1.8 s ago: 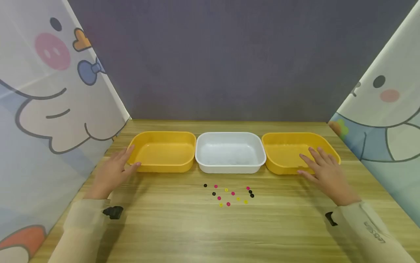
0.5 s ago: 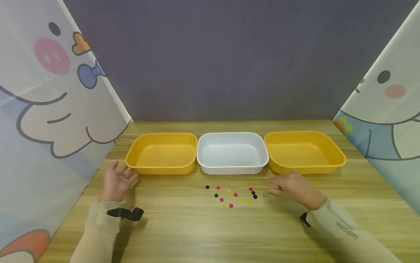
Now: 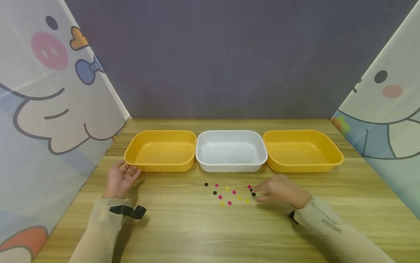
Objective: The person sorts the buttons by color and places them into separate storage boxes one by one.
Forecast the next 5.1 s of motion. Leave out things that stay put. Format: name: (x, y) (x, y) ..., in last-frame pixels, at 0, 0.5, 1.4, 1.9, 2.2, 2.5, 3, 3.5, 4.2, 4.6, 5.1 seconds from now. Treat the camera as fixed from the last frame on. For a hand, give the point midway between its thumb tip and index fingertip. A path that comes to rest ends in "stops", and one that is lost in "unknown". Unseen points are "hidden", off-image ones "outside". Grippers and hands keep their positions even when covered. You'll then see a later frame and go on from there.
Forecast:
small yellow button: (247, 201) (247, 201) (247, 201) (247, 202) (246, 201) (246, 202) (247, 202) (245, 195) (229, 173) (220, 158) (210, 154)
right hand: (255, 199) (251, 205) (256, 203) (254, 205) (252, 206) (252, 206) (252, 206) (248, 196) (229, 175) (220, 160) (209, 155)

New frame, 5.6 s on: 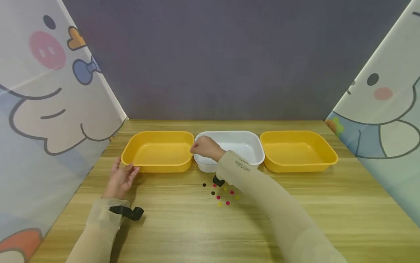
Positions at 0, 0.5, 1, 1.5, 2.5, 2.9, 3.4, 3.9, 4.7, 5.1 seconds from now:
small yellow button: (192, 153) (178, 149) hidden hidden hidden hidden hidden hidden hidden hidden
right hand: (192, 155) (181, 147) (174, 140) (186, 142) (210, 175) (228, 192) (237, 199) stops

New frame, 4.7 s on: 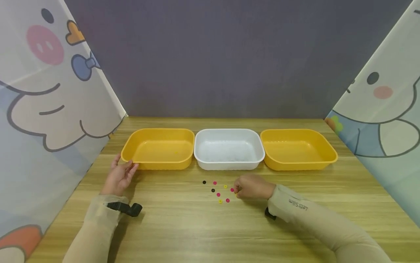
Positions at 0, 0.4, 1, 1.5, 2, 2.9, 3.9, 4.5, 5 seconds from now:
small yellow button: (236, 194) (236, 194) (231, 183) (223, 166) (207, 153) (186, 146) (185, 154) hidden hidden
right hand: (239, 200) (238, 198) (235, 184) (223, 168) (206, 155) (187, 142) (189, 136) (199, 153) (217, 178)

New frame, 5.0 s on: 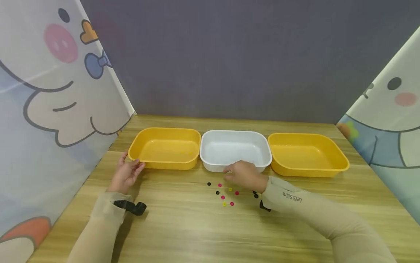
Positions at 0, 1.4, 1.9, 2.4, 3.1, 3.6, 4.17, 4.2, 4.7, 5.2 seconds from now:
small yellow button: (230, 189) (230, 189) (231, 189) (228, 189) (224, 179) (210, 163) (198, 157) (198, 157) (188, 148) (179, 142)
right hand: (223, 178) (231, 194) (233, 196) (234, 197) (227, 179) (212, 163) (199, 159) (198, 158) (188, 150) (181, 141)

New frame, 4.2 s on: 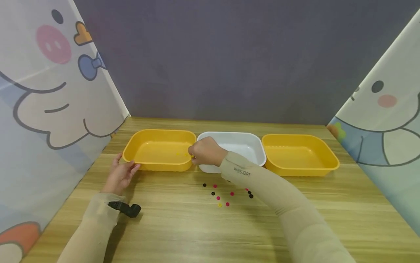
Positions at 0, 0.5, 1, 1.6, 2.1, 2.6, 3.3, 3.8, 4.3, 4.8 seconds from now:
small yellow button: (194, 158) (184, 149) (174, 143) (177, 154) stops
right hand: (194, 159) (184, 151) (176, 142) (181, 146) (193, 172) (203, 190) (214, 200) (219, 210) stops

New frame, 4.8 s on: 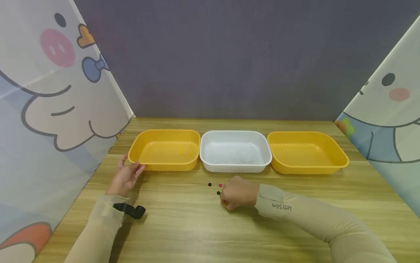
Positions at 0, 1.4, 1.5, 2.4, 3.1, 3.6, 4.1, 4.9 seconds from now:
small yellow button: (225, 203) (218, 189) (218, 186) (218, 173) (214, 163) (204, 153) (190, 144) (175, 136)
right hand: (228, 209) (222, 193) (222, 191) (220, 175) (216, 166) (208, 155) (191, 145) (173, 139)

